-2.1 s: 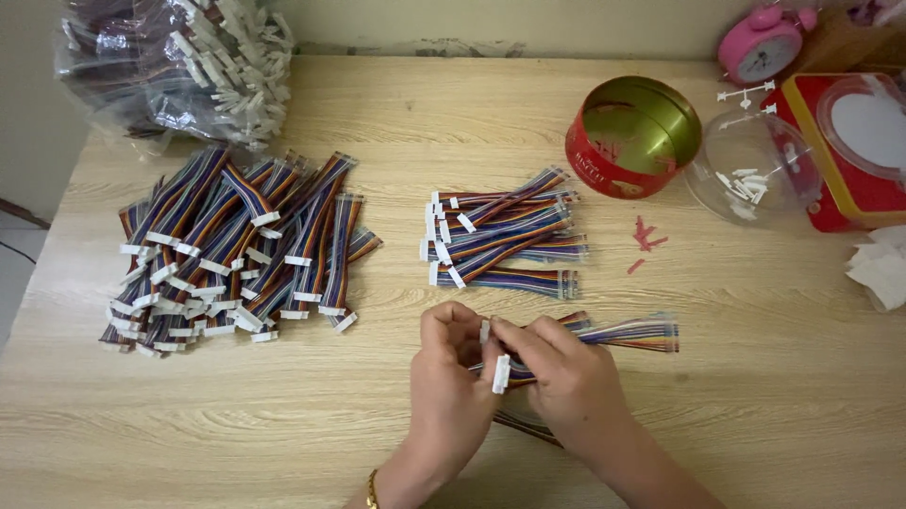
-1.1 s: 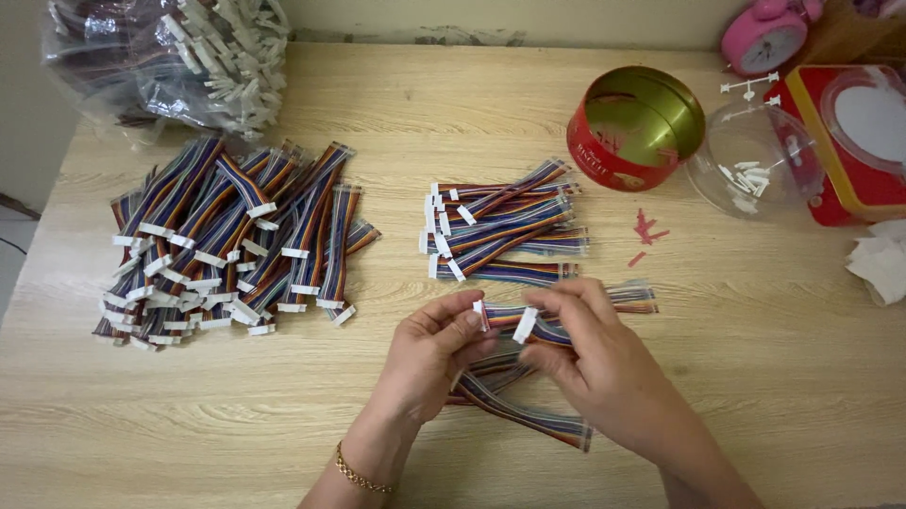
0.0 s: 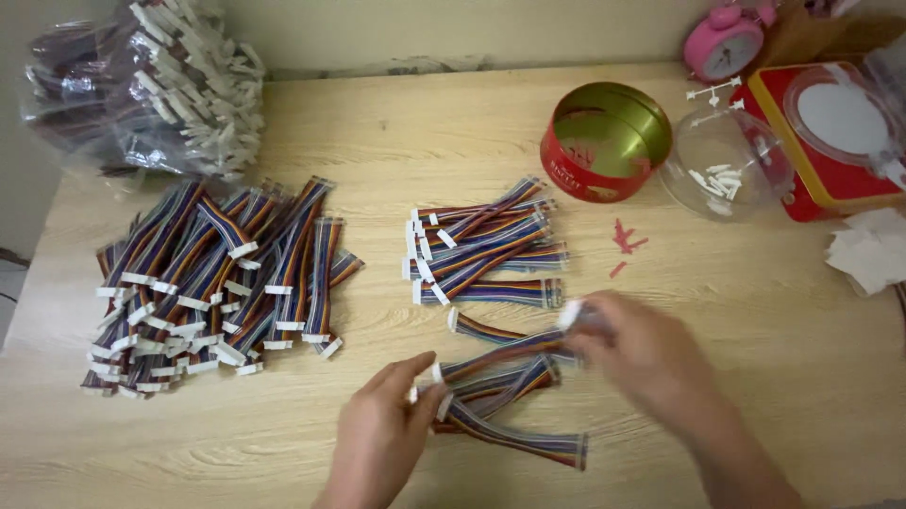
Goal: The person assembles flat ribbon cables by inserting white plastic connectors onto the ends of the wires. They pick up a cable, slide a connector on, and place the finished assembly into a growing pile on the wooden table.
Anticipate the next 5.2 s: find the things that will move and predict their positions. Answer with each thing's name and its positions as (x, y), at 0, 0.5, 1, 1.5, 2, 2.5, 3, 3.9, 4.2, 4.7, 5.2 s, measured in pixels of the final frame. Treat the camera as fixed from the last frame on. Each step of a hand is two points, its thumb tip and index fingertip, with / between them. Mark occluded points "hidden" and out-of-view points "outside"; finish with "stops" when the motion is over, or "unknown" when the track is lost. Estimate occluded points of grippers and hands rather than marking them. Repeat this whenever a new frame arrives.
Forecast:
rainbow ribbon cable with white connector: (602, 328) (652, 273) (666, 290) (672, 307) (608, 341) (565, 343) (572, 362) (571, 367) (565, 355) (648, 287) (680, 333)
small bunch of rainbow ribbon cables: (503, 406) (503, 406) (503, 406) (502, 371) (495, 364) (473, 382) (463, 386) (460, 435) (443, 417) (66, 245) (147, 254)
small red plastic strip: (617, 269) (617, 269) (617, 269) (617, 269) (617, 269) (617, 269) (617, 269) (617, 269) (617, 269) (617, 269) (606, 298)
left hand: (441, 386)/(433, 351) (463, 251)/(441, 224) (464, 278)/(438, 218) (479, 386)/(487, 341) (475, 393)/(468, 333) (451, 391)/(459, 368) (431, 374)/(425, 365) (426, 465)/(416, 432) (402, 426)/(391, 413) (115, 283)/(21, 277) (445, 318)/(422, 296)
right hand: (559, 340)/(573, 329) (617, 277)/(629, 267) (648, 278)/(642, 261) (658, 312)/(660, 296) (598, 349)/(583, 312) (519, 392)/(515, 369) (513, 399)/(514, 386) (519, 423)/(493, 374) (502, 401)/(481, 371) (633, 276)/(627, 248) (636, 313)/(631, 290)

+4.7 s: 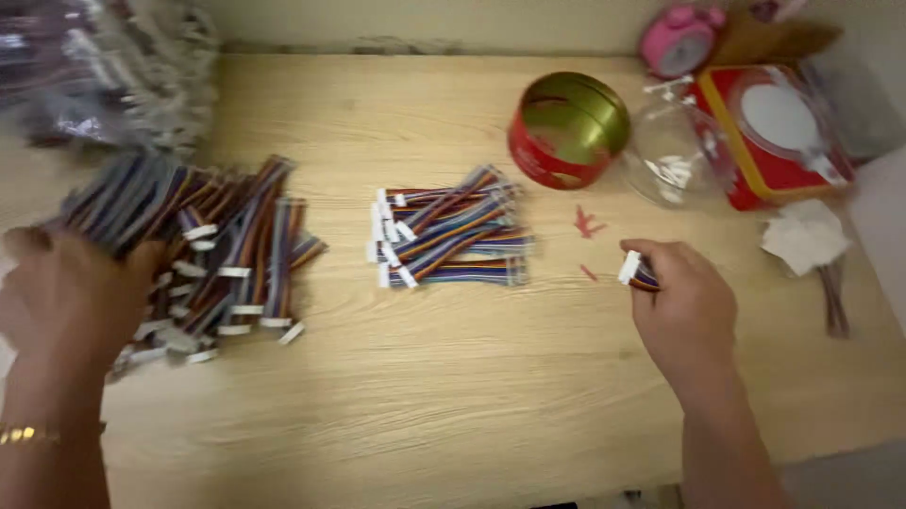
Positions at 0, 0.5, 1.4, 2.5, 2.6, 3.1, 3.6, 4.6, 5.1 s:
rainbow ribbon cable with white connector: (651, 280) (680, 331) (632, 359) (539, 369) (540, 375) (571, 379) (554, 376) (540, 385) (544, 383)
small bunch of rainbow ribbon cables: (106, 219) (184, 229) stops
rainbow ribbon cable with white connector: (449, 201) (449, 201) (486, 228) (552, 322) (566, 329) (598, 340) (575, 340) (562, 330) (569, 328)
small red plastic strip: (589, 273) (590, 292) (592, 326) (495, 338) (499, 342) hidden hidden hidden hidden
left hand: (148, 258)/(63, 248) (457, 306)/(436, 284) (458, 267)/(451, 238) (482, 346)/(483, 320) (487, 349)/(490, 327) (500, 356)/(489, 323) (505, 369)/(474, 312) (491, 352)/(471, 320) (494, 353)/(473, 321)
right hand: (638, 270)/(633, 243) (638, 312)/(633, 289) (592, 345)/(588, 305) (509, 371)/(500, 318) (513, 378)/(503, 326) (526, 376)/(497, 334) (508, 369)/(491, 337) (509, 387)/(492, 341) (521, 380)/(500, 341)

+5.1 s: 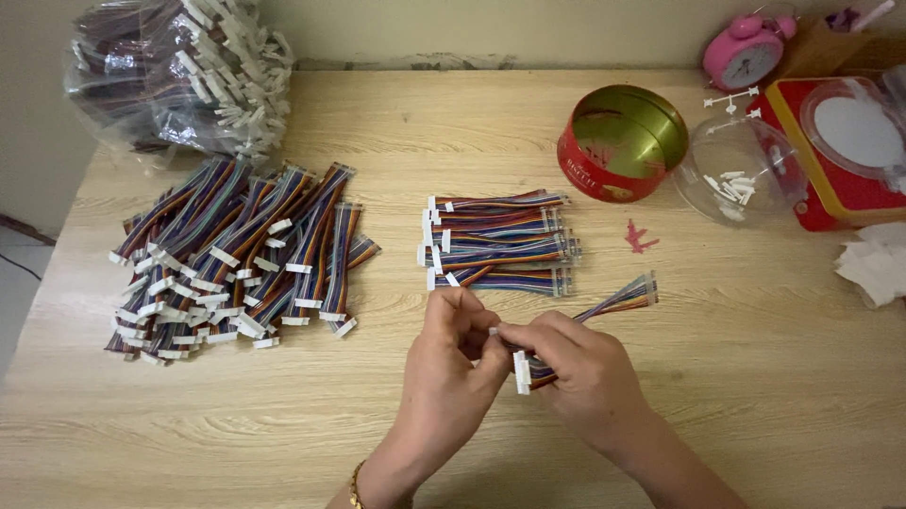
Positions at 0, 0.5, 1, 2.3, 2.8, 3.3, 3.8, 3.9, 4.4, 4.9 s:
rainbow ribbon cable with white connector: (552, 372) (567, 362) (556, 360) (552, 347) (583, 342) (599, 339) (593, 342) stops
rainbow ribbon cable with white connector: (580, 315) (578, 318) (573, 316) (570, 323) (553, 318) (543, 314) (542, 334) (546, 334) (548, 331) (554, 333)
left hand: (501, 340)/(480, 307) (502, 354)/(488, 317) (496, 325)/(484, 305) (494, 323)/(501, 312) (481, 319)/(485, 306) (491, 343)/(495, 330) (505, 359)/(510, 347) (507, 362)/(511, 350) (492, 346)/(501, 337) (492, 345)/(502, 335)
right hand: (528, 369)/(508, 327) (519, 362)/(500, 332) (513, 359)/(502, 314) (515, 368)/(494, 304) (516, 344)/(531, 338) (521, 343)/(538, 348) (530, 362)/(550, 367) (529, 364)/(543, 368) stops

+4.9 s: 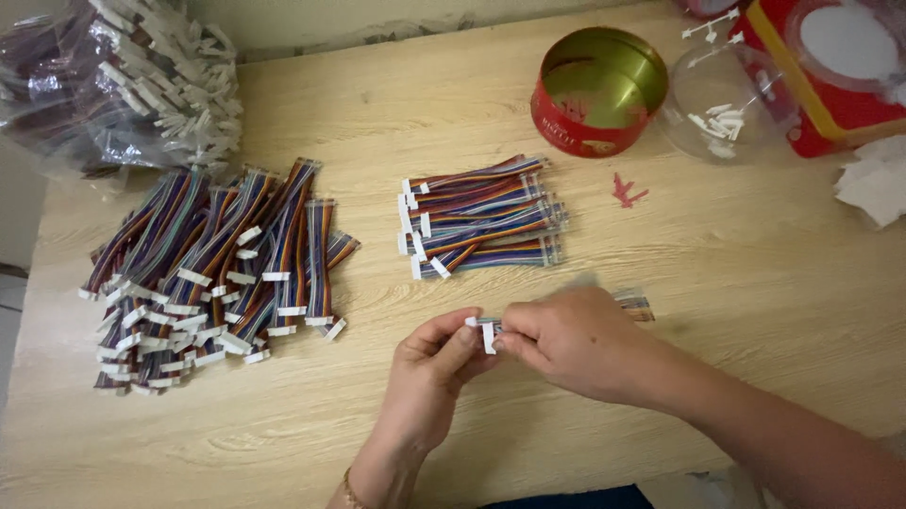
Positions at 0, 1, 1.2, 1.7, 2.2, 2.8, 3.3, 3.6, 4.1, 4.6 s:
rainbow ribbon cable with white connector: (569, 320) (661, 203) (656, 192) (655, 195) (581, 304) (550, 326) (523, 314) (519, 321) (514, 332) (524, 336)
rainbow ribbon cable with white connector: (538, 304) (492, 334) (492, 334) (492, 334) (492, 334) (492, 334) (492, 334) hidden hidden hidden
rainbow ribbon cable with white connector: (483, 228) (480, 233) (472, 233) (458, 247) (510, 261) (545, 257) (555, 275) (558, 296) stops
small red plastic strip: (638, 195) hidden hidden hidden (535, 281) (500, 306) hidden hidden hidden hidden
left hand: (469, 330)/(480, 317) (430, 259)/(415, 248) (421, 268)/(405, 254) (399, 289)/(394, 272) (445, 299)/(443, 285) (442, 294)/(448, 280) (456, 305)/(455, 283) (469, 317)/(465, 289) (464, 312)/(460, 286) (464, 317)/(466, 291)
right hand: (501, 346)/(521, 341) (624, 203)/(645, 200) (631, 192)/(643, 188) (634, 198)/(645, 197) (544, 280)/(535, 278) (510, 327)/(501, 296) (491, 336)/(475, 284) (489, 346)/(474, 297) (481, 343)/(465, 300) (487, 347)/(466, 301)

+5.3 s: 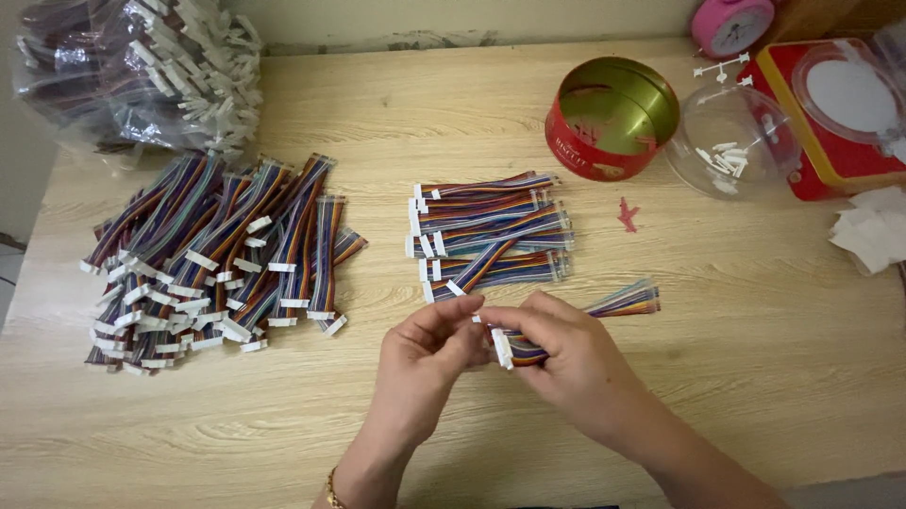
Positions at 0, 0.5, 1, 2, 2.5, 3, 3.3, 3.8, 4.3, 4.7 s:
rainbow ribbon cable with white connector: (538, 351) (516, 366) (522, 352) (538, 346) (537, 336) (536, 337) (543, 329) (576, 334) (569, 337) (574, 332)
rainbow ribbon cable with white connector: (571, 312) (573, 328) (561, 318) (558, 315) (556, 311) (562, 310) (562, 298) (540, 300) (545, 323) (535, 331)
small red plastic strip: hidden hidden hidden (485, 342) (486, 325) (486, 325) (472, 318) (480, 333) hidden hidden
left hand: (474, 324)/(482, 301) (482, 327)/(473, 301) (473, 323)/(466, 296) (473, 324)/(464, 294) (469, 321)/(466, 290) (470, 321)/(468, 293) (458, 314)/(459, 291) (469, 333)/(468, 303) (480, 343)/(483, 315) (472, 329)/(474, 305)
right hand: (512, 367)/(483, 315) (498, 375)/(470, 319) (499, 367)/(472, 309) (533, 361)/(478, 317) (510, 356)/(481, 307) (525, 355)/(486, 295) (498, 368)/(503, 278) (505, 339)/(522, 332) (504, 345)/(523, 343) (518, 341)/(525, 324)

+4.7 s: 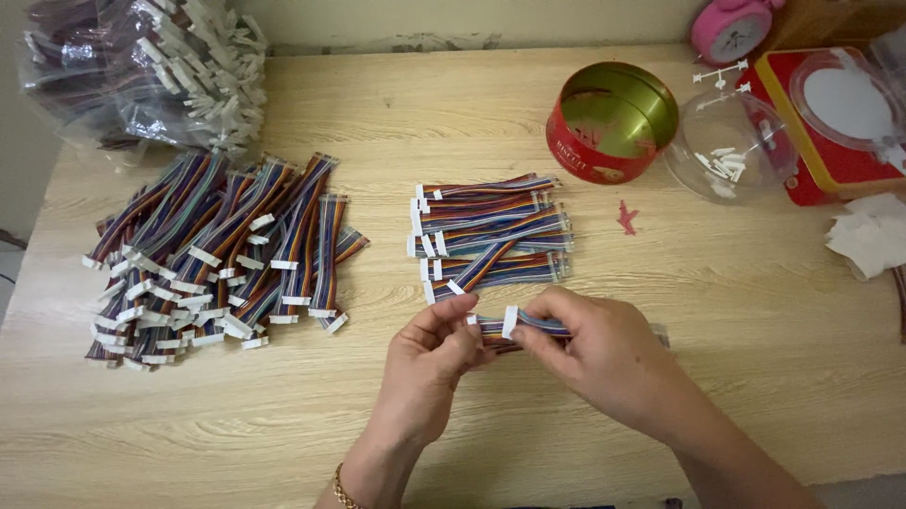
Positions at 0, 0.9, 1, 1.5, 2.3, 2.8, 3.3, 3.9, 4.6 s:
rainbow ribbon cable with white connector: (573, 329) (530, 340) (532, 337) (537, 340) (569, 338) (572, 342) (578, 341) (572, 333) (670, 224)
rainbow ribbon cable with white connector: (535, 329) (533, 326) (535, 324) (552, 324) (552, 321) (543, 322) (548, 333) (532, 336) (508, 369)
small red plastic strip: hidden hidden hidden hidden (485, 333) (490, 343) (495, 349) hidden hidden
left hand: (473, 326)/(474, 304) (475, 333)/(469, 304) (474, 332)/(467, 302) (478, 337)/(478, 316) (470, 326)/(473, 308) (478, 341)/(481, 317) (486, 345)/(491, 324) (468, 342)/(475, 325) (470, 301)/(444, 264)
right hand: (518, 338)/(526, 322) (488, 368)/(480, 322) (491, 368)/(484, 320) (503, 363)/(493, 319) (509, 345)/(523, 332) (506, 352)/(523, 348) (511, 354)/(520, 349) (505, 348)/(518, 342) (648, 221)/(658, 222)

